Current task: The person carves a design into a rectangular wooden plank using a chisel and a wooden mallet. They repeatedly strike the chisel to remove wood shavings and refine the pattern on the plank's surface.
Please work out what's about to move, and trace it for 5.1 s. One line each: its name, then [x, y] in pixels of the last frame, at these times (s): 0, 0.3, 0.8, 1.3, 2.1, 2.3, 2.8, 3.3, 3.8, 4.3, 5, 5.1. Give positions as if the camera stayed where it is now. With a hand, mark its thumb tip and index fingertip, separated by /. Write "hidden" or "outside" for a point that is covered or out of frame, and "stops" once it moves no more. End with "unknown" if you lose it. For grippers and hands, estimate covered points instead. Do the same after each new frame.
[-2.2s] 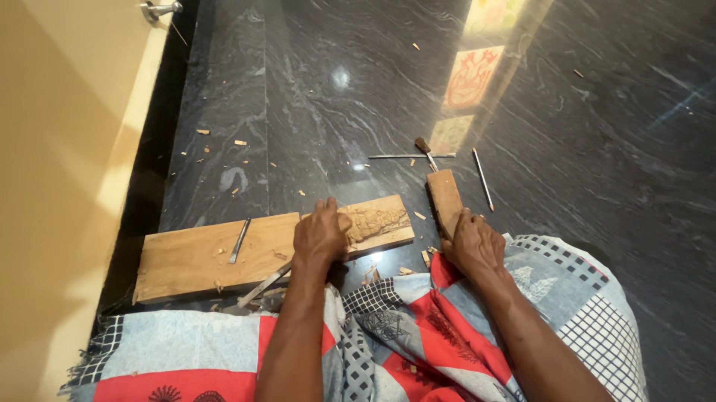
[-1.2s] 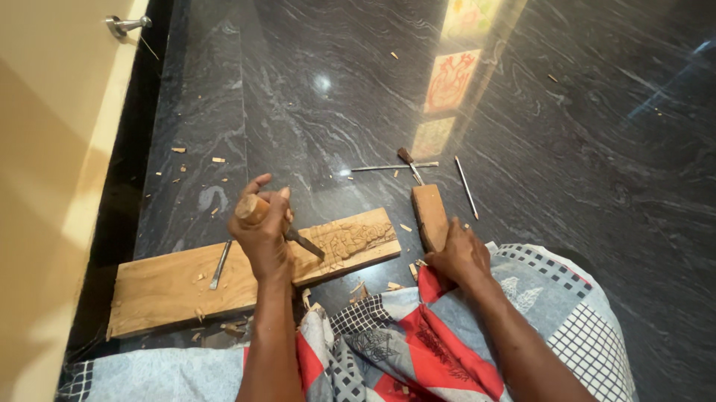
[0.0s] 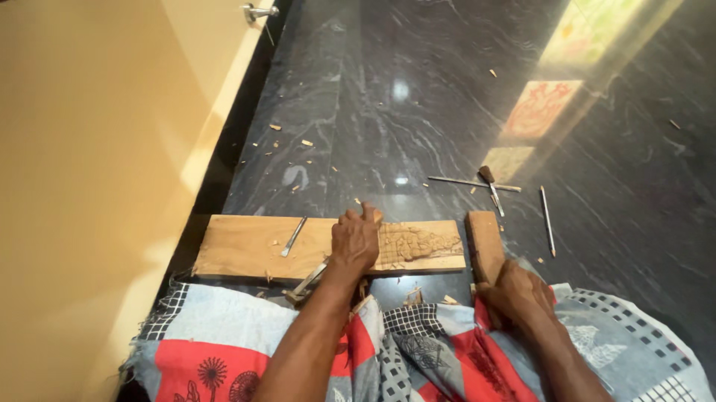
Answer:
wooden block mallet: [488, 259] [486, 253] [491, 256] [487, 256] [487, 253] [489, 253] [519, 229] [536, 205] [498, 214] [551, 205] [624, 155] [488, 212]
large wooden-handled chisel: [333, 259] [394, 283] stops
small all-metal carving chisel: [294, 236] [299, 222] [307, 198] [422, 215] [441, 223] [441, 226] [429, 225] [447, 230] [444, 229] [435, 225] [441, 227] [445, 228]
left hand: [371, 230]/[364, 206] [302, 217]/[298, 214] [321, 201]/[314, 202] [421, 211]/[423, 203] [446, 228]/[447, 223] [445, 231]/[449, 229] [439, 227]/[439, 224] [450, 234]/[457, 229] [444, 234]/[452, 231] [442, 227]/[440, 234] [444, 231]/[448, 227] [444, 231]/[451, 222]
right hand: [479, 289]/[508, 277] [478, 284]/[504, 269] [482, 278]/[501, 263] [476, 279]/[502, 265] [476, 279]/[504, 265] [479, 274]/[499, 262] [512, 262]/[519, 243] [528, 249]/[558, 209] [510, 256]/[525, 228] [532, 249]/[551, 235] [545, 221]/[579, 204] [515, 226]/[532, 211]

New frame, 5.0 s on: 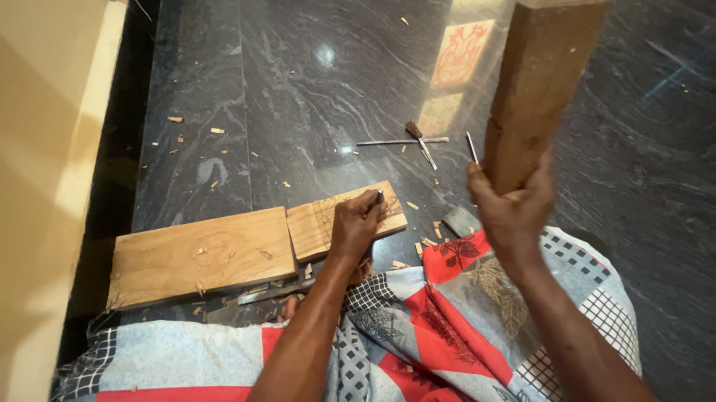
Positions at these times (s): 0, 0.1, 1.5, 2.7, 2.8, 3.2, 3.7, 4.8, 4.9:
wooden block mallet: [533, 100] [417, 179] [512, 111] [460, 148] [457, 140] [454, 164] [450, 162] [439, 167] [433, 168]
small all-metal carving chisel: [376, 201] [380, 201] [369, 202] [367, 204] [368, 204] [332, 199] [360, 203] stops
left hand: [382, 204]/[385, 200] [382, 204]/[387, 194] [377, 207]/[379, 197] [374, 208]/[377, 201] [375, 208]/[379, 205] [342, 198]/[344, 192] [367, 208]/[372, 207] stops
right hand: [470, 179]/[499, 157] [446, 188]/[459, 171] [462, 182]/[494, 155] [452, 201]/[472, 176] [446, 201]/[460, 179] [453, 213]/[473, 191] [450, 212]/[469, 188] [442, 218]/[459, 190] [439, 218]/[455, 193]

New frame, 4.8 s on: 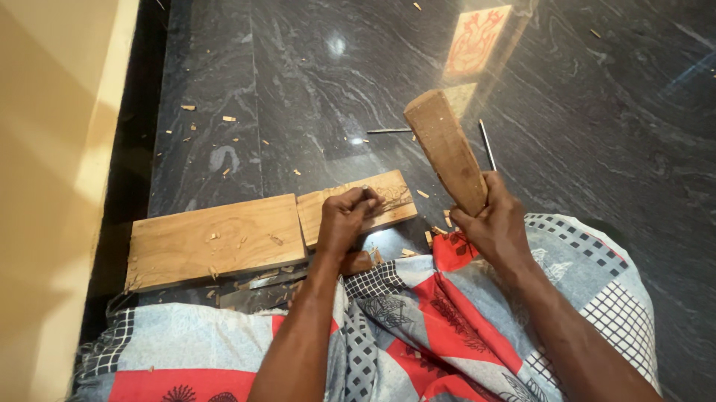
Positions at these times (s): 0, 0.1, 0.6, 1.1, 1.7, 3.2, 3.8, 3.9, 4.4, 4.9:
wooden block mallet: [450, 157] [443, 158] [401, 172] [447, 157] [438, 160] [457, 162] [455, 166] [454, 166] [450, 166] [399, 187]
small all-metal carving chisel: [368, 197] [368, 196] [369, 199] [354, 194] [363, 197] [338, 194] [346, 196] [347, 196] [355, 198] [365, 204]
left hand: [371, 202]/[377, 198] [375, 202]/[381, 199] [379, 206]/[383, 204] [359, 195]/[363, 192] [368, 200]/[375, 198] [346, 192]/[345, 188] [354, 201]/[355, 197] [357, 202]/[360, 198] [367, 205]/[368, 204] [370, 209]/[368, 194]
right hand: [452, 208]/[470, 181] [449, 209]/[466, 183] [431, 214]/[437, 187] [455, 207]/[475, 177] [449, 211]/[466, 179] [458, 214]/[469, 190] [455, 217]/[466, 194] [455, 216]/[467, 194] [452, 216]/[462, 192] [430, 227]/[440, 196]

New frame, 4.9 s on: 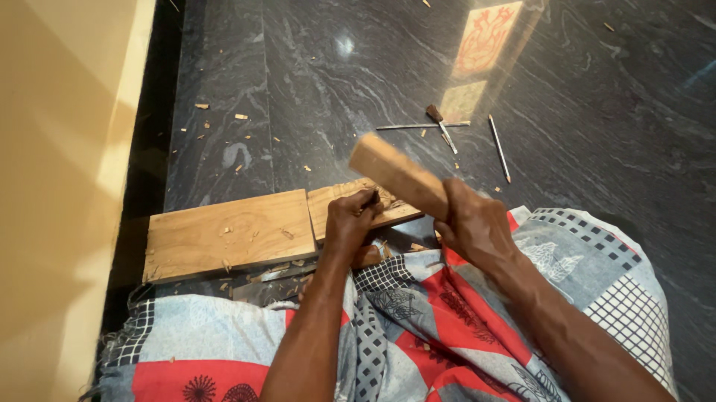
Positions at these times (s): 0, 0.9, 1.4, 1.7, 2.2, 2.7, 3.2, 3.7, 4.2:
wooden block mallet: [407, 181] [441, 167] [427, 167] [409, 191] [447, 158] [407, 190] [414, 176] [493, 169] [497, 163]
small all-metal carving chisel: [374, 198] [362, 194] [375, 198] [372, 201] [359, 192] [369, 200] [366, 198] [326, 182] [379, 183]
left hand: [379, 203]/[377, 188] [368, 199]/[371, 196] [382, 205]/[380, 198] [376, 209]/[378, 203] [366, 198]/[369, 192] [371, 207]/[375, 200] [371, 204]/[376, 205] [320, 175]/[323, 175] [389, 190]/[390, 184]
right hand: [438, 220]/[448, 189] [456, 213]/[467, 188] [446, 212]/[464, 188] [442, 223]/[452, 194] [462, 206]/[478, 180] [445, 216]/[449, 191] [441, 216]/[449, 183] [473, 190]/[477, 190] [477, 182]/[485, 188]

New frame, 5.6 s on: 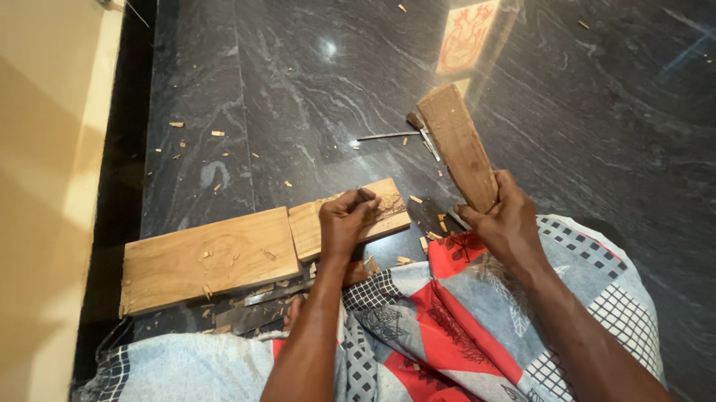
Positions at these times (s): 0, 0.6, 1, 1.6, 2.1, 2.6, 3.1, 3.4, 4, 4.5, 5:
wooden block mallet: [462, 153] [402, 190] [466, 148] [407, 183] [476, 135] [473, 136] [467, 137] [450, 133] [468, 145] [463, 138] [408, 174]
small all-metal carving chisel: [365, 197] [375, 206] [360, 193] [378, 200] [374, 192] [376, 194] [388, 192] [391, 189] [373, 187] [380, 193] [381, 198]
left hand: [373, 200]/[375, 197] [379, 212]/[385, 201] [368, 198]/[369, 191] [383, 203]/[390, 196] [381, 196]/[384, 195] [383, 197]/[386, 195] [391, 197]/[395, 193] [393, 198]/[393, 191] [379, 193]/[382, 188] [386, 197]/[391, 191] [388, 198]/[394, 195]
right hand: [457, 207]/[478, 183] [444, 206]/[447, 189] [463, 202]/[483, 178] [451, 202]/[452, 186] [470, 188]/[493, 161] [467, 191]/[491, 163] [458, 191]/[480, 168] [454, 197]/[472, 171] [467, 202]/[487, 177] [462, 191]/[485, 162] [453, 187]/[449, 163]

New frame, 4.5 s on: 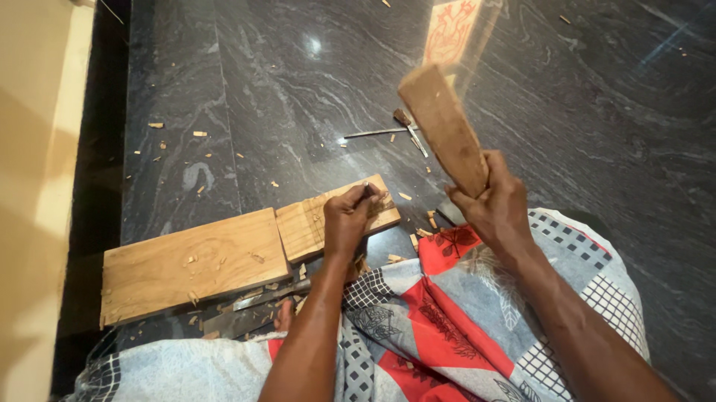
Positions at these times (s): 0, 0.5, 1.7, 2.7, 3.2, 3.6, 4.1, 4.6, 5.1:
wooden block mallet: [449, 135] [395, 172] [458, 128] [439, 138] [403, 182] [454, 154] [457, 161] stops
small all-metal carving chisel: [368, 192] [369, 197] [375, 192] [354, 195] [365, 198] [320, 193] [336, 204] [396, 248] [393, 248]
left hand: [374, 197]/[379, 190] [376, 197]/[382, 193] [378, 198]/[382, 192] [364, 200]/[365, 196] [370, 204]/[373, 198] [324, 192]/[328, 189] [335, 208]/[335, 198] [387, 249]/[388, 253] [385, 244]/[379, 254]
right hand: [449, 189]/[471, 159] [440, 185]/[435, 160] [457, 185]/[479, 158] [448, 190]/[469, 159] [440, 211]/[441, 183] [443, 192]/[451, 180] [443, 190]/[450, 185] stops

